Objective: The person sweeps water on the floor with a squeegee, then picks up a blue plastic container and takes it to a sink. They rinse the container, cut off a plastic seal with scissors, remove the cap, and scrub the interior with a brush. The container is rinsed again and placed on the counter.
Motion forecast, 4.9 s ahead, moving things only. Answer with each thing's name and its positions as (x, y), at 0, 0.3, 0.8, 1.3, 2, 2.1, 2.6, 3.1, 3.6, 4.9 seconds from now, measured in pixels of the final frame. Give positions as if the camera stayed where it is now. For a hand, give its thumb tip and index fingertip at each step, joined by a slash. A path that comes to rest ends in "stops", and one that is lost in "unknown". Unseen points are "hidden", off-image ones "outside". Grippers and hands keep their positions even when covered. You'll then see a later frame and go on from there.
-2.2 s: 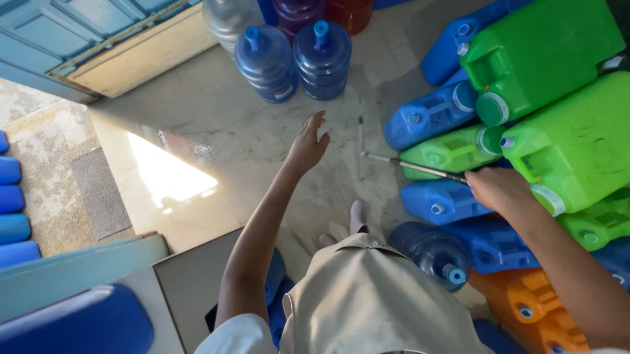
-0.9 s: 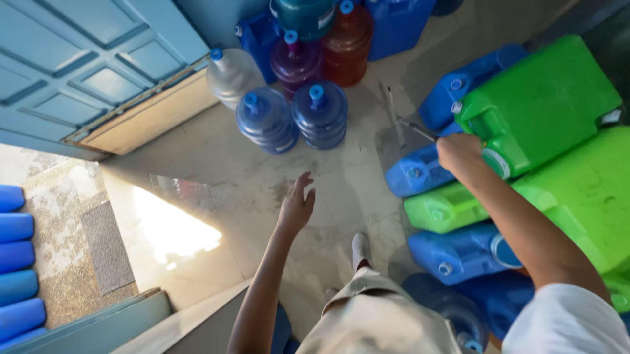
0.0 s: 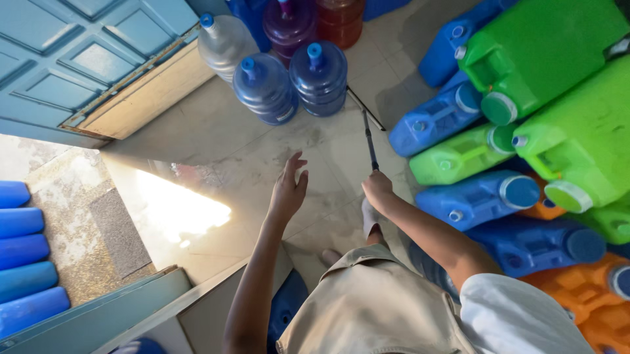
long-handled floor squeegee: (370, 146) (346, 167) (298, 206) (463, 249) (402, 222) (374, 215) (458, 256) (369, 243) (380, 225) (298, 149)
left hand: (305, 174)/(298, 154) (292, 186)/(286, 165) (281, 200)/(275, 182) (388, 228)/(385, 207) (340, 263)/(331, 245) (346, 264)/(336, 246) (349, 250)/(339, 233) (333, 243)/(328, 229) (284, 254)/(283, 242) (213, 180)/(217, 175)
right hand: (373, 189)/(370, 187) (332, 210)/(331, 209) (333, 231)/(328, 224) (505, 299)/(506, 289) (446, 253)/(442, 236) (411, 241)/(410, 230) (547, 302)/(539, 282) (409, 264)/(407, 259) (433, 241)/(427, 230) (349, 141)/(344, 134)

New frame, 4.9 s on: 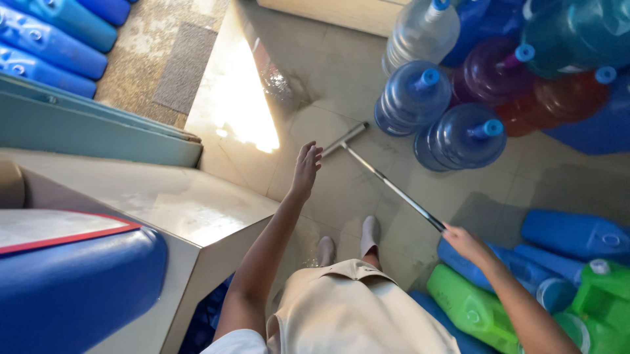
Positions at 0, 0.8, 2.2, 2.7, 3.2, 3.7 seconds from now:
long-handled floor squeegee: (392, 186) (394, 202) (237, 19) (364, 14) outside outside
left hand: (312, 147)/(316, 142) (277, 155)/(279, 150) (230, 95)/(232, 97) (289, 37)/(287, 40) (236, 81)/(228, 81) (222, 107)/(214, 109)
right hand: (438, 230)/(438, 218) (457, 227)/(448, 213) (282, 56)/(282, 51) (435, 57)/(432, 54) outside/(283, 2) (316, 19)/(311, 19)

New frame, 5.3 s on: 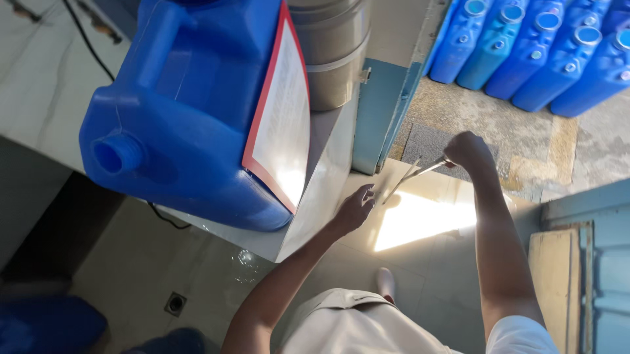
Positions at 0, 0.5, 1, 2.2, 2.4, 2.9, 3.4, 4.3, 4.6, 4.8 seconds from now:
long-handled floor squeegee: (428, 168) (357, 134) (336, 155) hidden hidden hidden hidden hidden hidden hidden
blue plastic container with blue cap: (49, 325) (49, 325) (49, 325) (49, 325) (49, 325) (45, 340) (92, 333) outside outside outside
left hand: (374, 200)/(373, 184) (340, 192)/(331, 180) (290, 254)/(285, 245) outside outside outside outside outside outside outside
right hand: (445, 164)/(448, 161) (349, 96)/(358, 93) (293, 258)/(280, 258) outside outside outside outside outside outside outside

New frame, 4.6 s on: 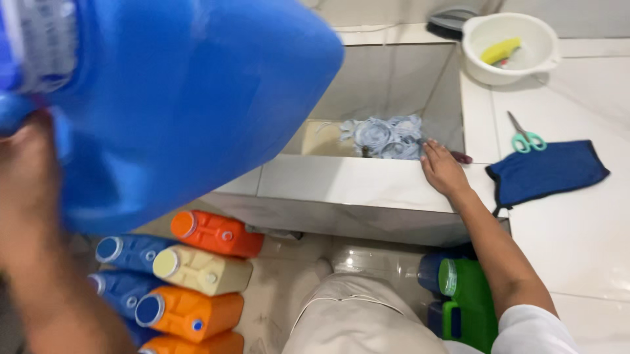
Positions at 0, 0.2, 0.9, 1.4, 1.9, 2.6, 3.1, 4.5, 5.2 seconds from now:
blue plastic container with blue cap: (167, 108) (297, 57) (364, 126) (389, 121) (384, 131) (379, 128) (381, 130) (337, 141) (331, 145)
yellow sponge: (500, 50) (500, 50) (500, 50) (500, 50) (507, 56) (417, 62) (395, 62) (334, 93) (366, 118)
left hand: (88, 92)/(59, 75) (219, 48)/(211, 34) (363, 86)/(352, 80) (404, 77)/(392, 64) (396, 106)/(389, 98) (400, 104)/(392, 95) (395, 110)/(383, 104) (313, 100)/(305, 111) (302, 103)/(298, 117)
right hand: (422, 159)/(425, 144) (434, 153)/(435, 140) (393, 37)/(386, 42) (394, 23)/(387, 37) (492, 79)/(505, 64) (415, 94)/(420, 77) (397, 79)/(398, 77) (344, 116)/(341, 106) (358, 127)/(364, 119)

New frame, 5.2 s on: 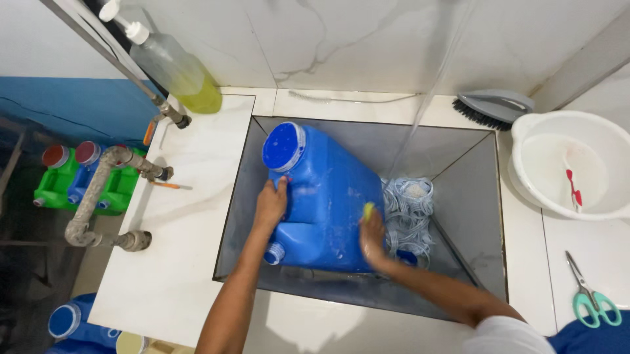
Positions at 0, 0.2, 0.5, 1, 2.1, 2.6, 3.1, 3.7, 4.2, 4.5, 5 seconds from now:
blue plastic container with blue cap: (323, 202) (327, 203) (323, 204) (346, 205) (336, 217) (333, 211) (362, 208) (360, 206) (367, 204) (376, 205) (362, 203)
yellow sponge: (368, 213) (341, 145) (368, 191) (364, 163) (358, 146) (329, 187) (356, 154) (532, 173) (547, 166) stops
left hand: (285, 178)/(282, 189) (297, 180)/(290, 186) (283, 185)/(283, 198) (322, 187)/(312, 184) (333, 205)/(325, 191) (324, 166)/(315, 164) (344, 153)/(356, 154) (373, 157)/(363, 162) (381, 146)/(362, 137) (370, 149)/(354, 148) (360, 185)/(342, 174)
right hand: (356, 206)/(364, 192) (343, 159)/(353, 141) (357, 189)/(366, 176) (369, 171)/(364, 169) (369, 141)/(358, 141) (335, 199)/(338, 178) (360, 163)/(360, 152) (522, 121)/(524, 109) (391, 116)/(385, 126) (392, 113)/(386, 122) (394, 107)/(390, 119)

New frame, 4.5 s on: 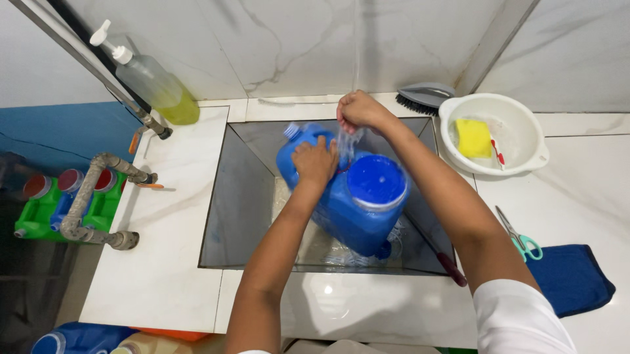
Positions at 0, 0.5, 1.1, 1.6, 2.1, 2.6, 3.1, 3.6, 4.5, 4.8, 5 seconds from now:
blue plastic container with blue cap: (345, 192) (330, 189) (340, 186) (358, 200) (370, 230) (369, 229) (367, 230) (368, 230) (366, 230) (364, 229) (370, 230)
scissors with mint-green handles: (518, 238) (518, 238) (518, 238) (518, 238) (507, 237) (485, 256) (458, 261) (460, 242) (447, 254) (437, 244) (440, 216)
left hand: (333, 142)/(320, 144) (326, 173)/(311, 166) (339, 157)/(332, 142) (370, 198)/(366, 185) (372, 241)/(371, 228) (373, 237)/(369, 232) (371, 237)/(368, 230) (377, 233)/(369, 227) (372, 239)/(369, 233) stops
right hand: (346, 109)/(342, 116) (348, 104)/(346, 114) (340, 102)/(336, 108) (502, 228)/(517, 228) (502, 242)/(515, 241) (479, 248)/(476, 245) (466, 227)/(441, 253) (448, 211)/(442, 233) (455, 222)/(435, 254) (438, 212)/(424, 241) (425, 196)/(425, 211)

